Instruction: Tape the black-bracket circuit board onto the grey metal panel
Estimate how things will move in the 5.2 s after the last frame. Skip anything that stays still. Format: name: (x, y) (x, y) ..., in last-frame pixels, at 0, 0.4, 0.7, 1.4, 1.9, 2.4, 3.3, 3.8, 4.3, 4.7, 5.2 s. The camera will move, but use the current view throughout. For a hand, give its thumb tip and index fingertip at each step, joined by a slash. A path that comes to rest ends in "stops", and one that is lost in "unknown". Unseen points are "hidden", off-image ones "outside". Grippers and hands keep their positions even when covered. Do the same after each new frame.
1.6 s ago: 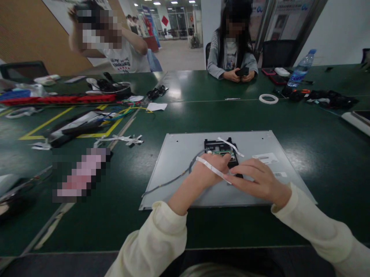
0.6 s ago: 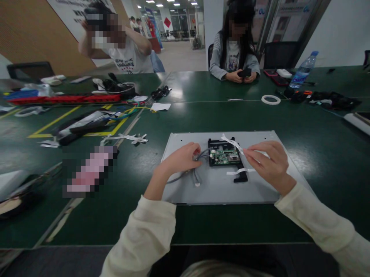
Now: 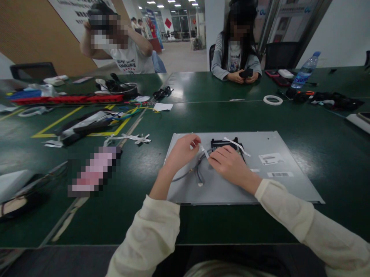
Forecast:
grey metal panel: (232, 168) (232, 168) (232, 168) (232, 168) (232, 168) (232, 168) (232, 168) (232, 168) (236, 167) (250, 159) (281, 155)
black-bracket circuit board with cables: (227, 152) (227, 152) (227, 152) (227, 152) (227, 152) (227, 152) (227, 152) (227, 152) (227, 152) (240, 145) (269, 140)
white tape strip: (204, 151) (206, 153) (205, 154) (207, 158) (207, 158) (207, 158) (207, 159) (207, 157) (207, 157) (219, 143) (250, 132)
white tape strip: (238, 145) (238, 145) (238, 145) (238, 145) (238, 145) (238, 145) (238, 145) (238, 145) (238, 145) (251, 140) (283, 139)
white tape strip: (254, 170) (254, 170) (254, 170) (254, 170) (254, 170) (254, 170) (254, 170) (254, 170) (254, 170) (251, 161) (272, 157)
left hand: (198, 146)/(201, 144) (203, 151)/(207, 149) (202, 152)/(205, 148) (205, 149)/(202, 147) (203, 148)/(200, 147) (208, 153)/(203, 149) (207, 154)/(203, 150) (201, 145)/(201, 148) (192, 140)/(195, 143) stops
right hand: (213, 161)/(211, 162) (210, 166)/(208, 166) (208, 169)/(207, 170) (200, 217)/(193, 209) (199, 212)/(190, 206) (201, 209)/(190, 203) (201, 209)/(190, 203) (201, 207)/(190, 201) (201, 202)/(189, 191) (208, 177)/(199, 167) (228, 148)/(225, 142)

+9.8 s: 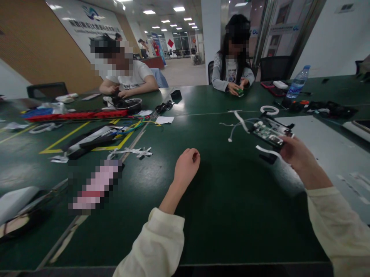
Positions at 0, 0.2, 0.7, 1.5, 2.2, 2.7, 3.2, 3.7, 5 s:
grey metal panel: (331, 156) (331, 156) (331, 156) (331, 156) (331, 156) (331, 156) (329, 157) (324, 157) (276, 153)
black-bracket circuit board with cables: (271, 133) (237, 153) (218, 168) (218, 169) (218, 168) (218, 168) (219, 170) (219, 169) (217, 154)
white tape strip: (241, 121) (207, 152) (198, 158) (183, 167) (183, 167) (183, 167) (183, 167) (183, 167) (187, 162)
white tape strip: hidden (292, 155) (292, 155) (291, 151) (199, 160) (192, 175) (200, 178) (204, 179) (203, 182)
white tape strip: (269, 152) (250, 176) (230, 191) (231, 190) (231, 190) (231, 190) (231, 190) (231, 190) (240, 182)
left hand: (198, 155)/(200, 157) (190, 147)/(193, 147) (200, 150)/(200, 145) (212, 160)/(211, 152) (219, 172)/(222, 159) (217, 175)/(222, 162) (221, 183)/(224, 163) (223, 182)/(225, 166) (221, 169)/(225, 157)
right hand: (278, 139)/(282, 135) (246, 155)/(245, 146) (228, 167)/(227, 153) (289, 153)/(300, 151) (218, 165)/(207, 160) (204, 194)/(198, 172) (295, 144)/(307, 142) (290, 146)/(298, 144) (251, 160)/(252, 149)

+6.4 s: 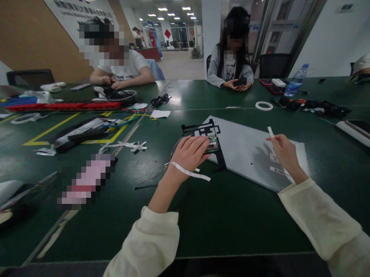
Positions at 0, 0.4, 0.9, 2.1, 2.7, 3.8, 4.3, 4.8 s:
grey metal panel: (249, 151) (249, 151) (249, 151) (247, 154) (239, 153) (224, 164) (227, 164) (227, 167)
black-bracket circuit board with cables: (203, 141) (228, 145) (243, 146) (227, 157) stops
white tape strip: (194, 169) (184, 162) (190, 164) (192, 131) (188, 142) (174, 152) (180, 144) (180, 145)
white tape strip: (191, 174) (217, 169) (236, 155) (173, 137) (174, 147) (154, 150) (167, 149) (171, 152)
white tape strip: (271, 134) (258, 137) (279, 133) (307, 134) (298, 128) (277, 127) (269, 132) (277, 130)
left hand: (209, 155)/(211, 143) (230, 159)/(237, 149) (249, 156)/(252, 143) (189, 134)/(188, 136) (182, 144)/(180, 144) (166, 156)/(165, 157) (174, 149)/(173, 153) (176, 152)/(176, 155)
right hand: (271, 138)/(268, 140) (259, 143)/(257, 142) (276, 139)/(277, 135) (285, 146)/(291, 140) (277, 142)/(283, 130) (267, 146)/(265, 131) (260, 152)/(259, 136) (264, 149)/(264, 135)

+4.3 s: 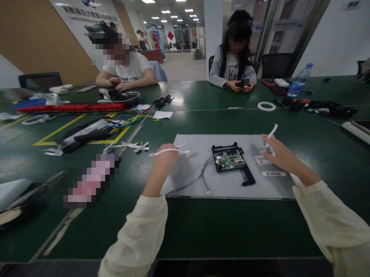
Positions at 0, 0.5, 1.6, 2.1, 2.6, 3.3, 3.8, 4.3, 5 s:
white tape strip: (182, 145) (182, 145) (200, 141) (202, 143) (205, 147) (208, 154) (212, 159) (218, 160) (224, 166)
white tape strip: (169, 150) (173, 153) (188, 155) (190, 155) (193, 158) (196, 163) (199, 165) (202, 169) (209, 174)
white tape strip: (272, 133) (279, 131) (242, 139) (238, 140) (240, 141) (241, 142) (242, 143) (247, 145) (235, 153)
left hand: (176, 149)/(175, 154) (177, 153)/(177, 155) (199, 144)/(200, 148) (203, 148)/(206, 154) unknown
right hand: (262, 153)/(261, 137) (266, 150)/(266, 136) (241, 175)/(234, 145) (237, 173)/(232, 151) (235, 171)/(232, 150) (235, 175)/(232, 152) (236, 172)/(234, 151) (250, 152)/(244, 154) (236, 173)/(232, 173)

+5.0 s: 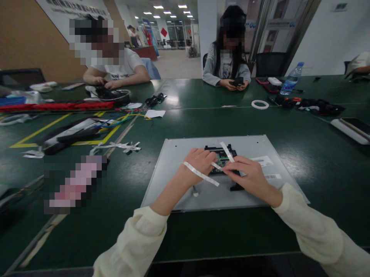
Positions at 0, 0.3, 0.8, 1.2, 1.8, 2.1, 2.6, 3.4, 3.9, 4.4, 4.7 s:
white tape strip: (217, 166) (216, 165) (219, 161) (223, 163) (221, 160) (217, 162) (220, 161) (212, 158) (214, 160) (229, 165) (240, 169)
white tape strip: (201, 175) (199, 172) (197, 174) (201, 172) (194, 165) (192, 162) (196, 170) (201, 173) (204, 177) (211, 159) (252, 117)
white tape strip: (227, 152) (232, 148) (236, 144) (233, 146) (235, 145) (231, 149) (238, 143) (220, 160) (222, 161) (231, 149) (262, 129)
left hand: (215, 161)/(212, 160) (211, 163)/(214, 157) (214, 167)/(221, 150) (218, 162)/(221, 163) (212, 156)/(215, 154) (210, 155)/(212, 153) (212, 155)/(217, 152) (210, 157)/(216, 151) (213, 159)/(217, 157) (213, 158)/(218, 153) (231, 163)/(233, 164)
right hand: (228, 172)/(224, 172) (230, 168)/(226, 167) (233, 164)/(230, 163) (232, 166)/(228, 164) (233, 167)/(228, 164) (231, 171)/(226, 168) (236, 163)/(230, 159) (221, 183)/(217, 174) (221, 185)/(218, 173) (235, 168)/(236, 163) (268, 137)/(271, 135)

